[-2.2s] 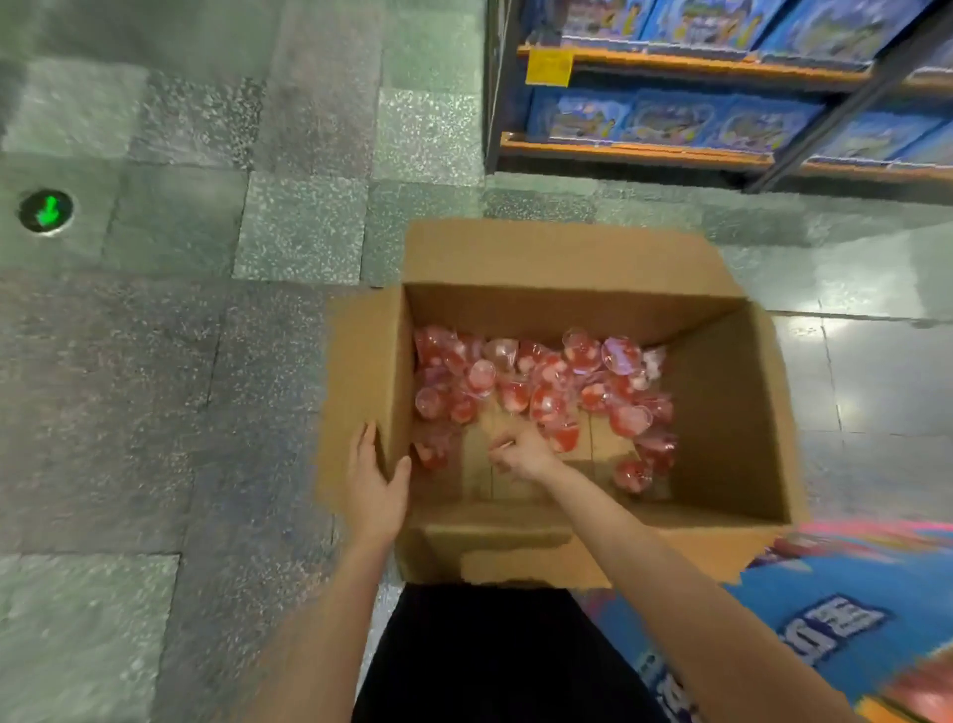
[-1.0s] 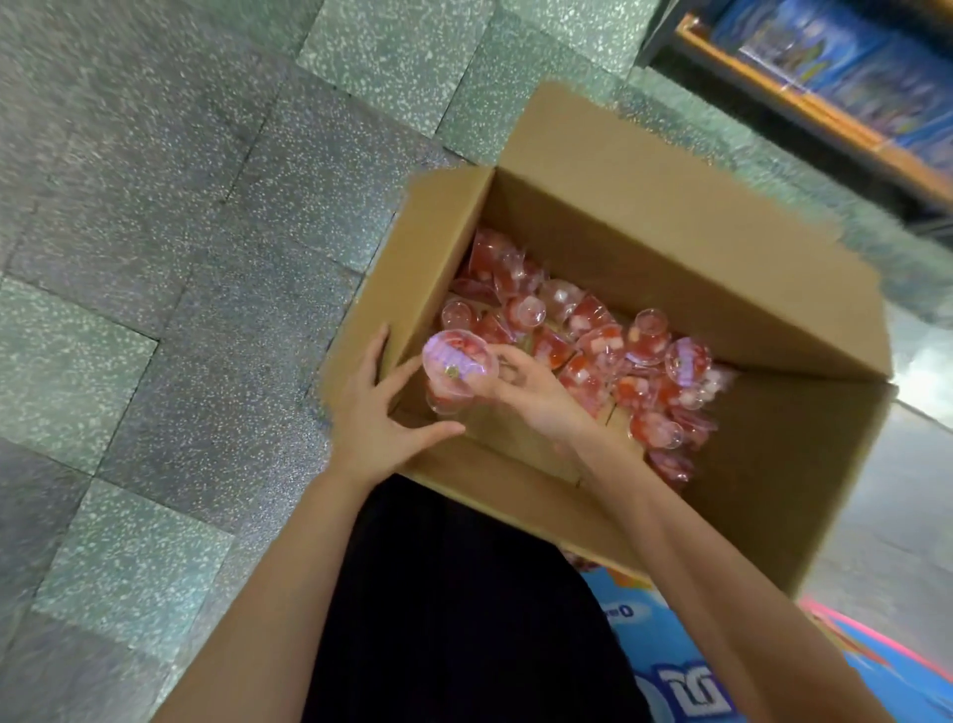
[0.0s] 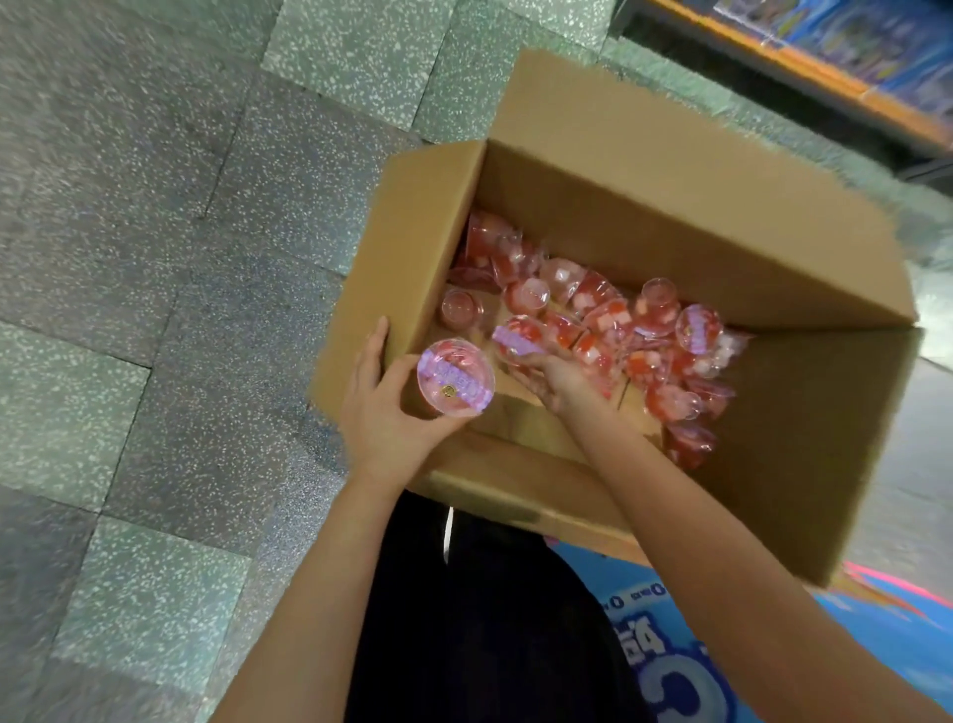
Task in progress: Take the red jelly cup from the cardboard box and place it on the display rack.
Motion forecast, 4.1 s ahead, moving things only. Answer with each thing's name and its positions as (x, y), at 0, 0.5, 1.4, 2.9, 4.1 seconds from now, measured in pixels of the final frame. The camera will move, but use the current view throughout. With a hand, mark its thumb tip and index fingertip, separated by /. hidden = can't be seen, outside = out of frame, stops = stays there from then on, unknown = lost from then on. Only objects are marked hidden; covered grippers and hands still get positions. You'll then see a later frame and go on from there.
red jelly cup: (454, 376) (693, 456) outside outside outside
red jelly cup: (521, 340) (815, 490) outside outside outside
left hand: (477, 409)/(435, 370) (664, 490)/(650, 405) outside outside outside
right hand: (510, 363)/(525, 339) (805, 563)/(842, 499) outside outside outside

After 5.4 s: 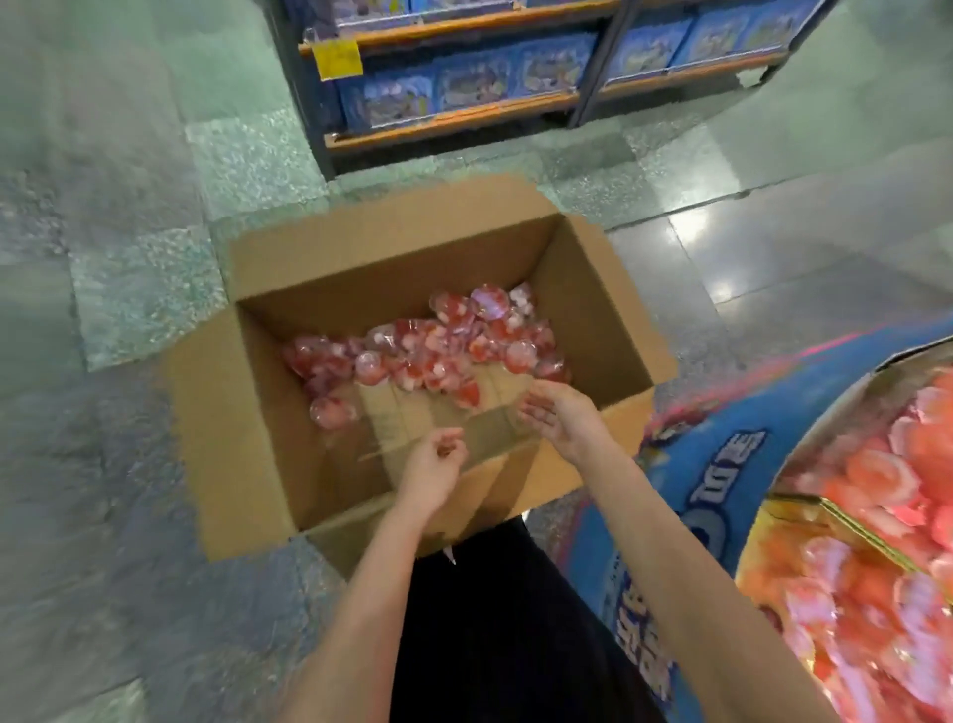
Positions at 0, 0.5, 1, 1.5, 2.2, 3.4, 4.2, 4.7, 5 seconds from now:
red jelly cup: hidden (525, 397) (526, 397) (495, 416) (437, 424) (678, 423) outside outside outside
red jelly cup: (466, 394) (466, 394) (466, 394) (466, 394) (463, 390) (725, 456) outside (910, 722) (895, 716)
left hand: (462, 445)/(464, 431) (459, 413)/(465, 397) (464, 422)/(454, 404) (482, 431)/(457, 399) (433, 427)/(419, 417) (646, 424)/(626, 423) (893, 674)/(853, 627) (880, 677)/(850, 638) (892, 697)/(864, 652)
right hand: (530, 390)/(529, 389) (530, 410)/(524, 397) (529, 404)/(530, 406) (502, 409)/(494, 415) (447, 402)/(458, 391) (676, 445)/(727, 451) (888, 708)/outside (886, 704)/outside (864, 711)/outside

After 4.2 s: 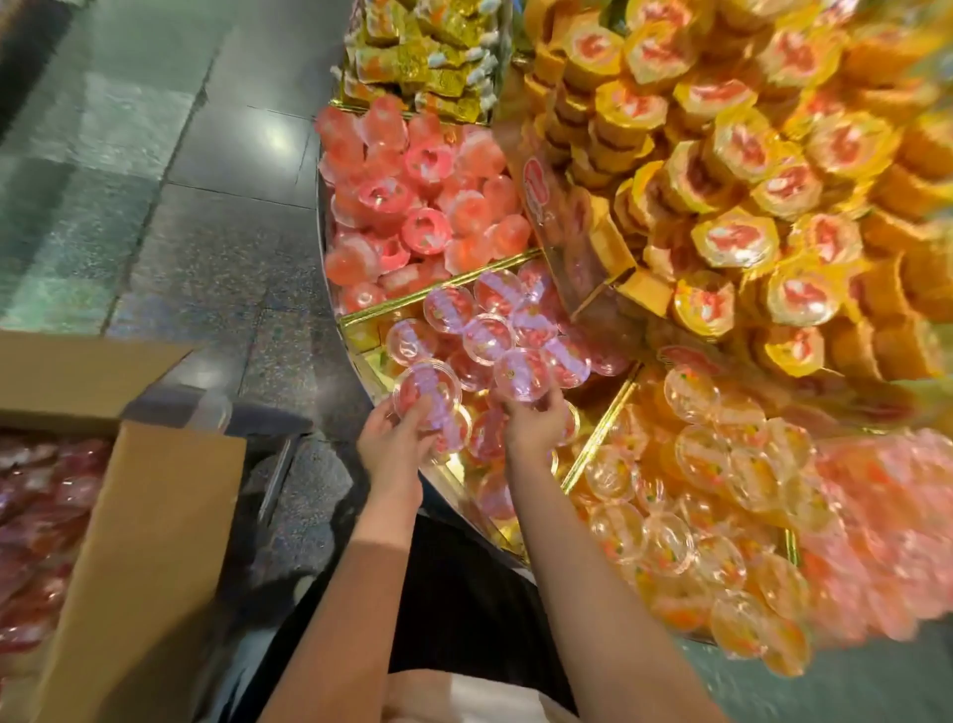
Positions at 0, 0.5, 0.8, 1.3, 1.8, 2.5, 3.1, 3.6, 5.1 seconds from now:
red jelly cup: (427, 392) (443, 391) (458, 398) (495, 426) (568, 406) (572, 409) stops
red jelly cup: (83, 492) (83, 492) (83, 492) (83, 492) (83, 492) (83, 492) (83, 492) (83, 492) (62, 634)
left hand: (432, 401)/(407, 393) (449, 400)/(427, 394) (460, 405)/(436, 393) (500, 427)/(482, 412) (496, 415)/(500, 401) (493, 416)/(501, 405) (272, 477)/(281, 459) outside outside
right hand: (493, 394)/(539, 370) (497, 389)/(533, 395) (499, 406)/(532, 401) (472, 463)/(501, 378) (552, 428)/(585, 384) (565, 407)/(574, 374) (281, 408)/(284, 392) outside (12, 618)/outside

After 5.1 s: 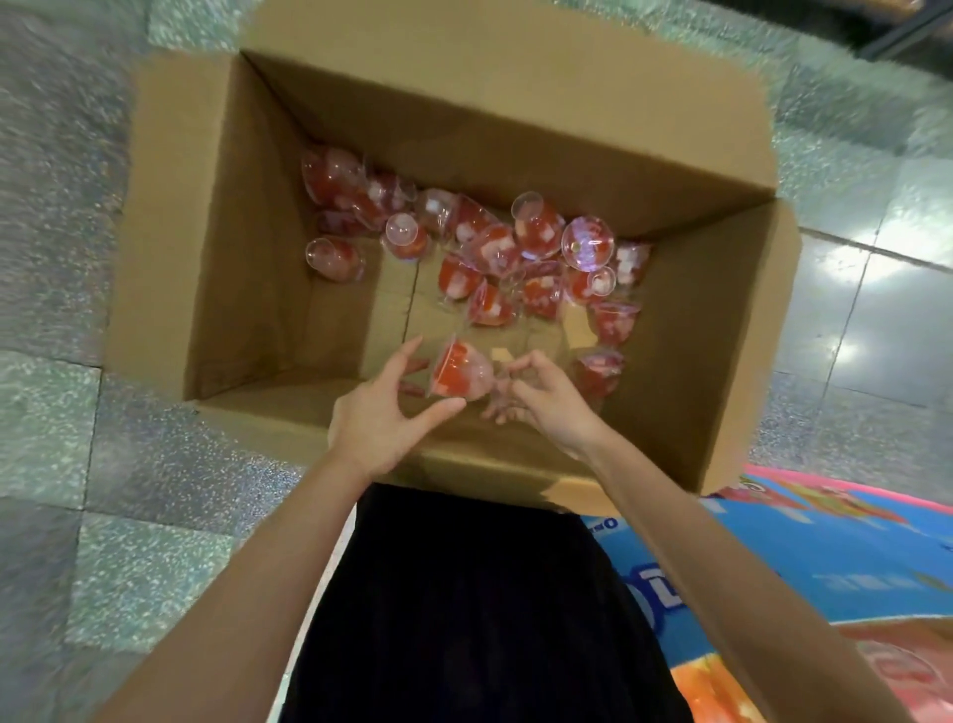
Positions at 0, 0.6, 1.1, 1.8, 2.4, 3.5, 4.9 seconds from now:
red jelly cup: (462, 371) (421, 372) (410, 368) (523, 403) outside outside outside
red jelly cup: (493, 303) (487, 301) (480, 351) (608, 483) outside outside hidden
left hand: (465, 395)/(424, 330) (446, 399)/(399, 335) (429, 397)/(385, 331) (530, 444)/(524, 353) outside outside outside
right hand: (500, 385)/(510, 375) (486, 332)/(499, 297) (483, 367)/(488, 335) (551, 486)/(644, 468) outside outside outside

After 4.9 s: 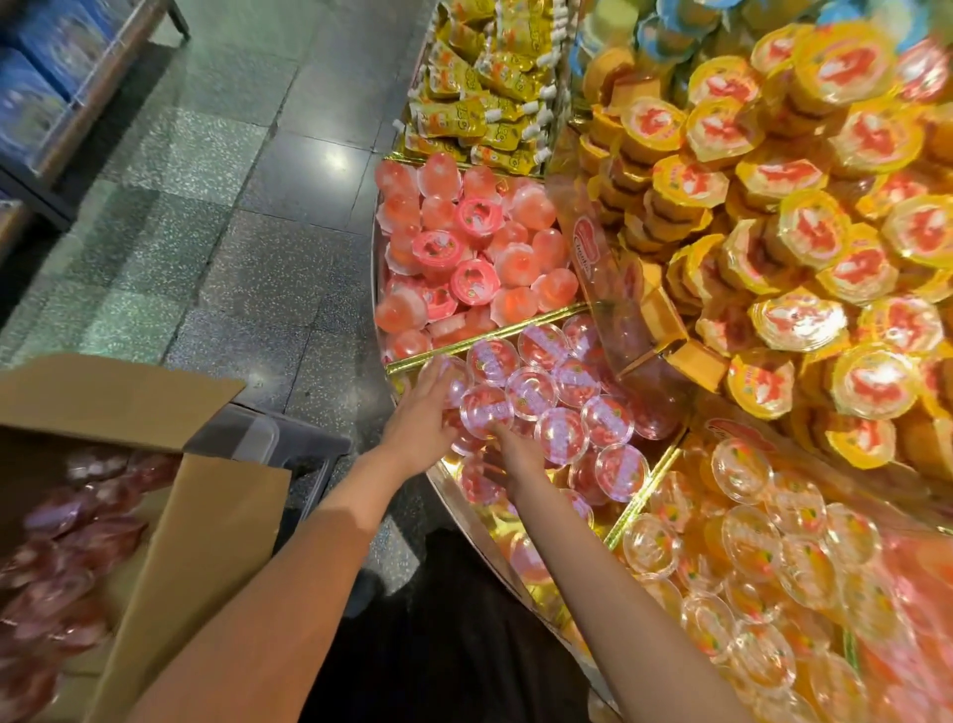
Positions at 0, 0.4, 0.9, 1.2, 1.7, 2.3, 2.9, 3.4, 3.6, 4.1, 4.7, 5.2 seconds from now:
red jelly cup: (195, 478) (195, 478) (195, 478) (195, 478) (184, 479) (83, 623) (38, 696) outside outside outside (385, 460) (433, 446)
red jelly cup: (40, 601) (40, 601) (40, 601) (40, 601) (40, 601) (40, 601) (29, 607) outside outside outside (495, 472) (511, 451)
left hand: (452, 423)/(450, 358) (326, 470)/(348, 437) (50, 713)/(67, 667) outside/(58, 690) (91, 655)/(84, 636) (38, 632)/(60, 636) (44, 674)/(25, 707) outside outside outside (421, 447)/(380, 440) (464, 437)/(423, 432)
right hand: (481, 426)/(483, 440) (383, 458)/(378, 469) (76, 625)/(86, 610) (85, 592)/(87, 552) (169, 501)/(175, 463) (110, 623)/(98, 596) (22, 601)/(59, 603) (13, 639)/(24, 626) outside outside/(59, 559) (461, 474)/(528, 453) (482, 449)/(520, 452)

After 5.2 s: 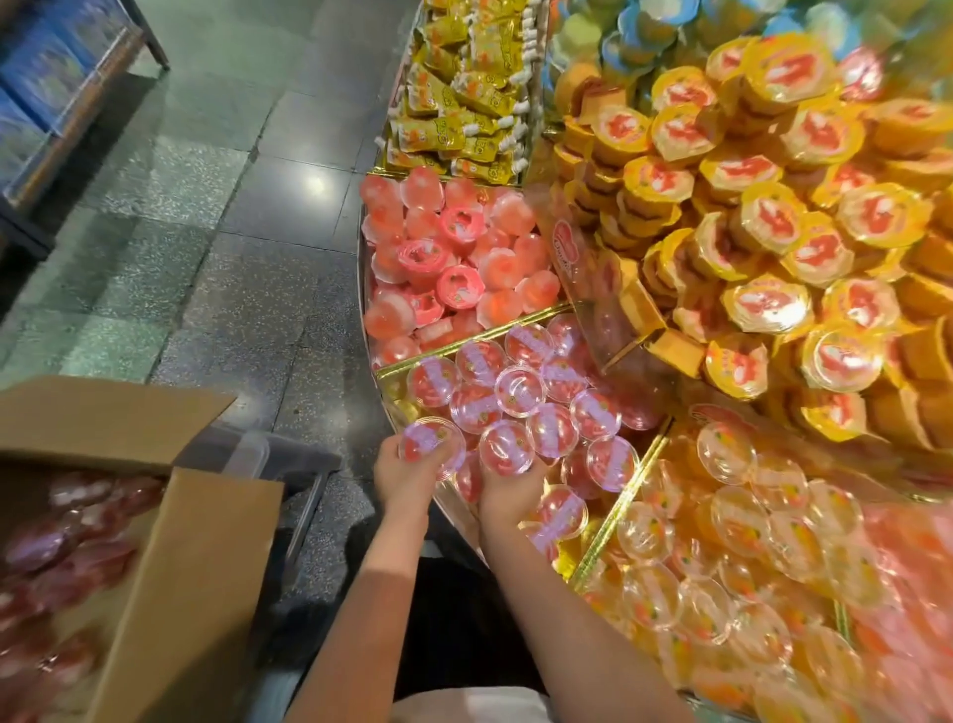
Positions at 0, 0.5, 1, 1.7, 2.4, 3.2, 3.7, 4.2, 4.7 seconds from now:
red jelly cup: (430, 444) (471, 456) (570, 493) (578, 485) (552, 521) hidden hidden hidden hidden
red jelly cup: (506, 447) (511, 449) (511, 449) (515, 449) (491, 478) hidden hidden hidden hidden
left hand: (460, 436)/(419, 434) (497, 454)/(452, 438) (540, 469)/(542, 460) (527, 472)/(524, 456) (321, 529)/(329, 513) outside outside outside outside
right hand: (477, 449)/(515, 451) (511, 489)/(506, 496) (549, 504)/(566, 501) (553, 485)/(556, 495) (343, 503)/(330, 519) outside outside outside outside

